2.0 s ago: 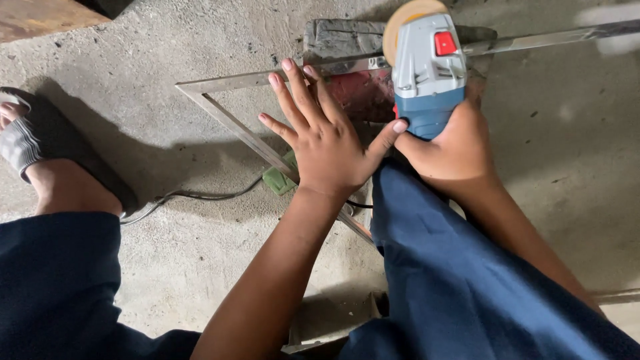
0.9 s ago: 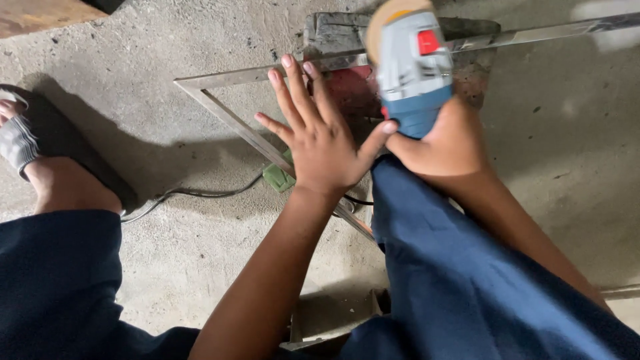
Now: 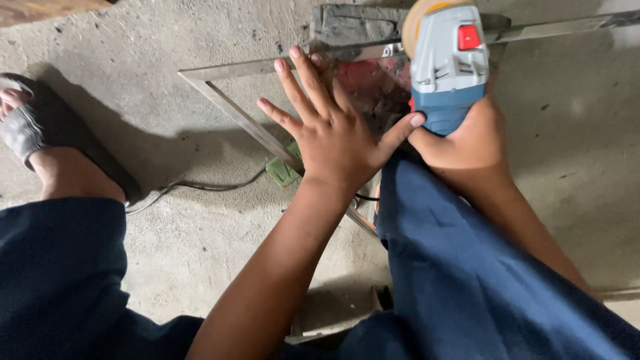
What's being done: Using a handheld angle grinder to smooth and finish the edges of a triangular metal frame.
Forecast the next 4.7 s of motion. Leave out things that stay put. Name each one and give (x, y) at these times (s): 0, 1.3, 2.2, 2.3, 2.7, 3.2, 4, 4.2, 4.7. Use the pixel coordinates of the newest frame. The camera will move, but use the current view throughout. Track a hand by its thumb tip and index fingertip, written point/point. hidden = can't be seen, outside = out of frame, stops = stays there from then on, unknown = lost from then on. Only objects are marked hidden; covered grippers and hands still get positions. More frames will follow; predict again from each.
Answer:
blue and silver angle grinder: (448, 69) (480, 66) (447, 70) (435, 71) (447, 70) (481, 66) (433, 67) (441, 69) (412, 73)
left hand: (426, 118)/(315, 56) (409, 120)/(319, 58) (414, 125)/(318, 59) (412, 126)/(318, 59) (409, 125)/(317, 59) (399, 120)/(319, 58) (402, 126)/(327, 64) (401, 125)/(325, 61) (402, 129)/(323, 60)
right hand: (413, 119)/(416, 103) (435, 118)/(469, 101) (410, 124)/(442, 92) (403, 127)/(443, 91) (408, 125)/(442, 91) (438, 118)/(460, 96) (401, 123)/(438, 94) (409, 125)/(460, 88) (390, 130)/(439, 86)

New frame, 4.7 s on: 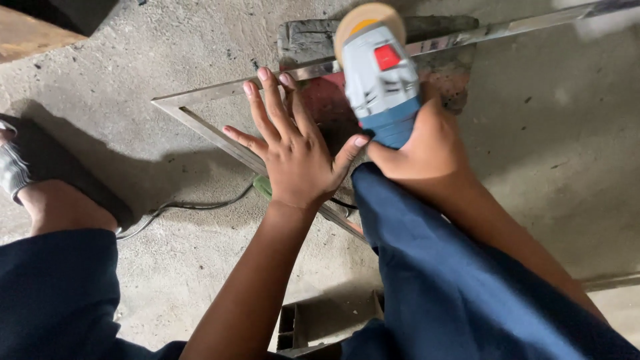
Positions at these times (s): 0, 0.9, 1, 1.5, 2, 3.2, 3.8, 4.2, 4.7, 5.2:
blue and silver angle grinder: (380, 82) (463, 62) (433, 64) (400, 69) (377, 72) (466, 55) (581, 76) (502, 95) (514, 76) (508, 73)
triangular metal frame: (318, 70) (323, 69) (324, 67) (319, 68) (314, 71) (324, 67) (333, 65) (340, 64) stops
left hand: (373, 139)/(290, 77) (371, 137)/(288, 76) (373, 135)/(290, 78) (367, 131)/(290, 79) (365, 129)/(284, 76) (342, 121)/(286, 79) (338, 151)/(304, 98) (325, 127)/(256, 69) (351, 127)/(269, 78) (350, 124)/(269, 78)
right hand: (364, 140)/(409, 92) (423, 116)/(450, 94) (399, 125)/(407, 109) (380, 130)/(424, 86) (359, 129)/(375, 102) (422, 111)/(429, 105) (509, 113)/(520, 111) (455, 140)/(478, 125) (463, 117)/(488, 99) (462, 120)/(480, 109)

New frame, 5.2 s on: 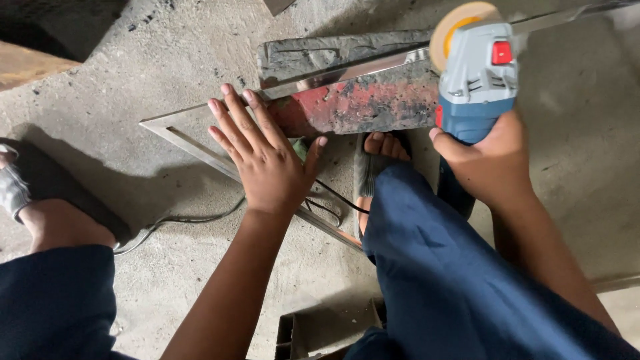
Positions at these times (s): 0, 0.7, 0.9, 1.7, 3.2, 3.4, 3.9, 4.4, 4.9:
blue and silver angle grinder: (477, 83) (476, 79) (478, 77) (439, 89) (427, 88) (410, 93) (378, 99) (451, 82) (446, 71)
right hand: (436, 130)/(454, 118) (433, 124)/(456, 108) (434, 125)/(449, 127) (407, 137)/(426, 121) (397, 138)/(432, 112) (387, 146)/(419, 114) (365, 148)/(408, 105) (413, 132)/(424, 119) (409, 124)/(412, 101)

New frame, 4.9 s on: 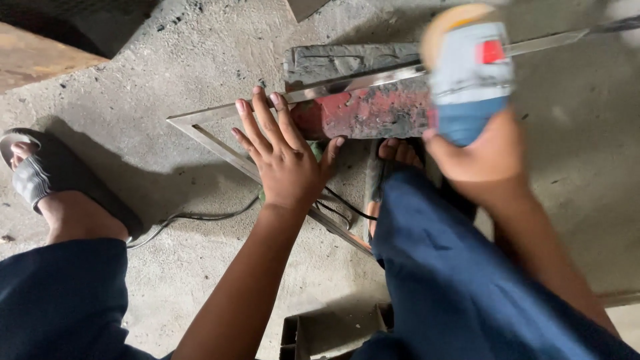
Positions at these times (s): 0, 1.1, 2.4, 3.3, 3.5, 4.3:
blue and silver angle grinder: (470, 82) (505, 111) (465, 134) (445, 150) (424, 155) (404, 167)
triangular metal frame: (334, 87) (336, 102) (347, 97) stops
green polishing compound bar: (317, 151) (317, 151) (302, 172) (312, 187) (320, 184) (326, 183)
left hand: (345, 137)/(275, 97) (275, 119)/(250, 121) (307, 208)/(281, 171) (323, 230)/(303, 195) (328, 226)/(304, 195) (336, 223)/(307, 195)
right hand: (431, 132)/(434, 110) (454, 153)/(485, 134) (428, 181)/(484, 147) (434, 199)/(437, 152) (423, 212)/(431, 156) (407, 211)/(403, 161)

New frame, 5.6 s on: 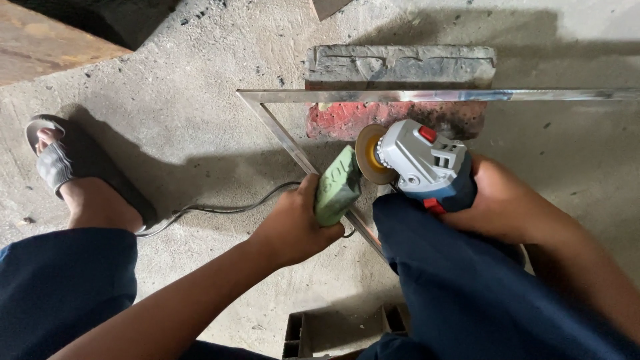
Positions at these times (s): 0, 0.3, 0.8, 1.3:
blue and silver angle grinder: (425, 165) (433, 153) (450, 145) (524, 127)
green polishing compound bar: (337, 186) (334, 174) (308, 202) (250, 174)
left hand: (342, 231)/(325, 186) (338, 219)/(318, 170) (306, 239)/(300, 195) (253, 191)/(235, 159)
right hand: (429, 213)/(427, 163) (432, 202)/(423, 156) (438, 200)/(454, 157) (478, 187)/(483, 155)

